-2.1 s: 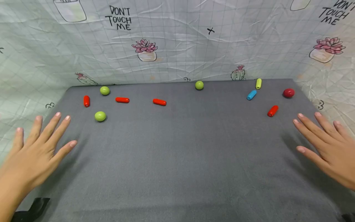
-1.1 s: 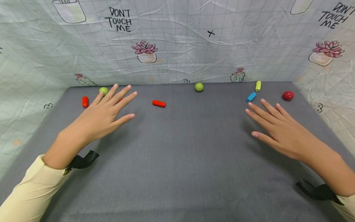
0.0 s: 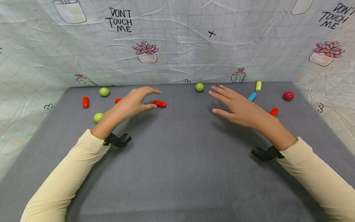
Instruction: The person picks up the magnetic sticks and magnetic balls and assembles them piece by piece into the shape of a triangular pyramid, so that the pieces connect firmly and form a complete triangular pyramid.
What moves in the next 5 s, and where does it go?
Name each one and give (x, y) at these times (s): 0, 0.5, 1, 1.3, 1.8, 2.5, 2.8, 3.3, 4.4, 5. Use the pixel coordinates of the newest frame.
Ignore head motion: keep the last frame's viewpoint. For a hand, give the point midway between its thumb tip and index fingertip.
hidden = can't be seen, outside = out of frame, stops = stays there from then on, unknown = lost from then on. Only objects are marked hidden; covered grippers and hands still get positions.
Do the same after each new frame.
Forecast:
red magnetic stick: (160, 104) (160, 104) (160, 104) (160, 104) (160, 103) (161, 102) (161, 102) (162, 102) (182, 120) (185, 124)
green magnetic ball: (200, 88) (200, 88) (200, 88) (200, 88) (199, 88) (200, 91) (203, 93) (205, 98) (205, 120) (201, 124)
left hand: (157, 100) (160, 102) (161, 103) (159, 104) (158, 103) (159, 103) (159, 102) (160, 102) (180, 121) (184, 125)
right hand: (211, 103) (201, 92) (198, 87) (198, 86) (198, 87) (200, 90) (202, 91) (202, 98) (202, 122) (196, 126)

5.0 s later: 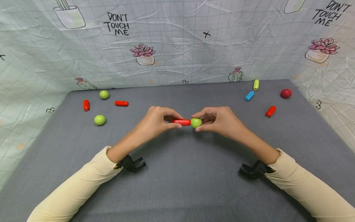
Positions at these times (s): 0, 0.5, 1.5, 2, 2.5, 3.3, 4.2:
red magnetic stick: (182, 123) (181, 122) (181, 114) (185, 112) (190, 104) (198, 99) (195, 98)
green magnetic ball: (196, 123) (195, 123) (191, 119) (192, 115) (193, 115) (193, 107) (191, 106)
left hand: (181, 124) (180, 124) (180, 114) (187, 115) (193, 115) (194, 106) (193, 105)
right hand: (194, 125) (193, 125) (188, 119) (191, 116) (229, 103) (274, 105) (270, 111)

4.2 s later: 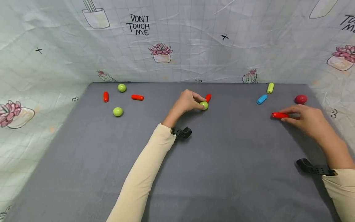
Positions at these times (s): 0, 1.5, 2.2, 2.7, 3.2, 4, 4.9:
red magnetic stick: (208, 98) (206, 96) (203, 95) (200, 98) (198, 101) (192, 107) (192, 107)
red magnetic stick: (280, 116) (221, 105) (215, 102) (211, 102) (207, 96) (196, 99) (197, 99)
left hand: (205, 105) (206, 104) (207, 104) (207, 104) (202, 104) (134, 98) (118, 110)
right hand: (282, 116) (222, 105) (215, 100) (211, 103) (204, 106) stops

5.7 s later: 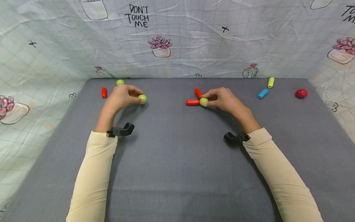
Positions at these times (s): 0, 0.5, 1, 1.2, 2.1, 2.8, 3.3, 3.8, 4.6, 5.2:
green magnetic ball: (204, 102) (204, 102) (204, 102) (205, 102) (204, 101) (204, 102) (204, 104) (201, 110) (195, 112) (196, 113)
red magnetic stick: (198, 93) (198, 93) (199, 93) (199, 93) (199, 93) (200, 93) (201, 94) (203, 99) (205, 109) (206, 110)
green magnetic ball: (142, 99) (167, 98) (174, 98) (177, 100) (182, 101) (183, 100) (183, 101) (187, 96) (195, 94) (196, 95)
left hand: (142, 98) (168, 96) (175, 99) (177, 100) (182, 101) (183, 101) (183, 101) (187, 94) (194, 93) (197, 93)
right hand: (203, 102) (203, 102) (203, 102) (203, 102) (203, 102) (204, 102) (203, 104) (200, 110) (212, 99) (263, 90)

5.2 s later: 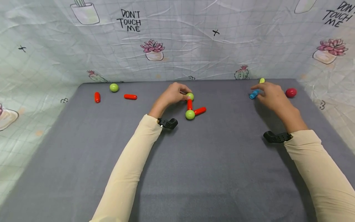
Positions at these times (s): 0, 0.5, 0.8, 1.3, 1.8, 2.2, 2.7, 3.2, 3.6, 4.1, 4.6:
blue magnetic stick: (255, 94) (255, 97) (254, 97) (241, 96) (225, 99) (214, 101) (206, 102) (204, 101) stops
right hand: (254, 91) (256, 95) (254, 96) (241, 96) (225, 99) (213, 102) (205, 102) (203, 102) stops

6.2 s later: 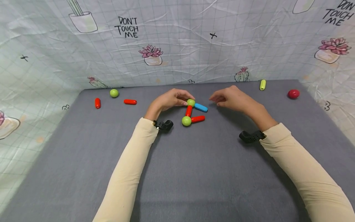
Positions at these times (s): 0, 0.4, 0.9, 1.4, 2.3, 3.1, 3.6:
red magnetic stick: (189, 111) (190, 111) (199, 114) stops
green magnetic ball: (186, 121) (188, 122) (209, 120) (209, 116) stops
red magnetic stick: (198, 119) (199, 119) (209, 109) (204, 108) (202, 106) stops
green magnetic ball: (191, 103) (191, 103) (190, 108) (187, 113) stops
blue magnetic stick: (201, 107) (202, 107) (197, 102) (193, 106) stops
left hand: (190, 102) (190, 103) (189, 108) (186, 114) (184, 116) (113, 83) (115, 92)
right hand: (213, 103) (218, 107) (207, 120) (207, 116) stops

